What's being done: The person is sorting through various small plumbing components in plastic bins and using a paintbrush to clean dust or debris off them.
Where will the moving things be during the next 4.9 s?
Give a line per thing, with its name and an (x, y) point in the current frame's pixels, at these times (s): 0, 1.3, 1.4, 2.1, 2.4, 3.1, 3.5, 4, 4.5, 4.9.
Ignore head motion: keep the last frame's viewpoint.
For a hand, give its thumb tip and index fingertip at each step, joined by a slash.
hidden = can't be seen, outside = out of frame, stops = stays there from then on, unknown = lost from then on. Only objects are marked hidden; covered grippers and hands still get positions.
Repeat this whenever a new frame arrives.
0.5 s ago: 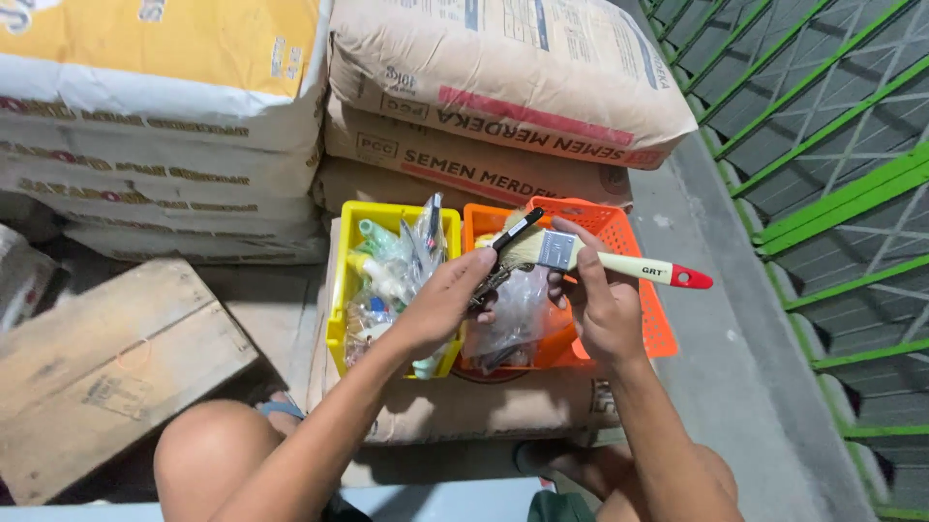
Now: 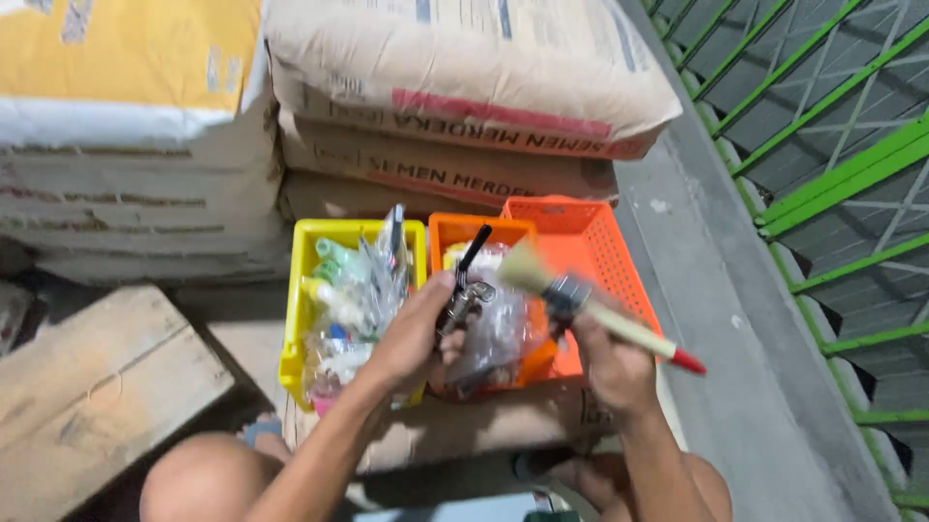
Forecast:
cream paintbrush with red tip: (598, 309) (578, 300) (583, 301) (608, 292) (590, 298) (570, 308) (581, 304) (601, 306) (635, 277) (592, 274)
metal faucet with black lever: (462, 291) (484, 303) (483, 303) (469, 276) (485, 293) (478, 293) (485, 286) (476, 278) (473, 271) (458, 274)
left hand: (449, 277)/(462, 273) (487, 280)/(498, 279) (487, 281)/(494, 279) (485, 278)/(488, 275) (472, 278)/(482, 278) (474, 270)/(501, 279) (477, 290)/(485, 277) (492, 294)/(491, 270) (482, 283)/(479, 270) (440, 247)/(436, 293)
right hand: (582, 310)/(553, 307) (544, 290)/(532, 281) (551, 286)/(538, 277) (586, 283)/(572, 259) (565, 285)/(554, 256) (552, 291)/(545, 265) (550, 291)/(538, 270) (570, 290)/(557, 267) (628, 272)/(593, 278) (594, 276)/(572, 270)

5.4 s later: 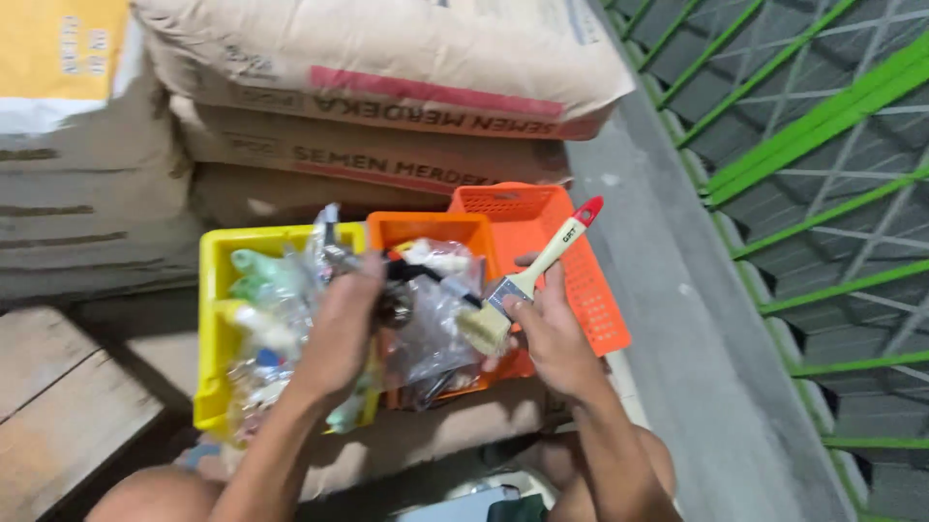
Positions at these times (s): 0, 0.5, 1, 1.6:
cream paintbrush with red tip: (533, 273) (417, 258) (424, 268) (346, 251)
metal faucet with black lever: (389, 287) (429, 286) (455, 282) (483, 278)
left hand: (375, 263)/(404, 307) (427, 280)/(435, 280) (440, 288)/(438, 229) (375, 262)/(370, 242)
right hand: (507, 301)/(517, 266) (443, 336)/(437, 296) (465, 302)/(453, 290) (489, 282)/(474, 303)

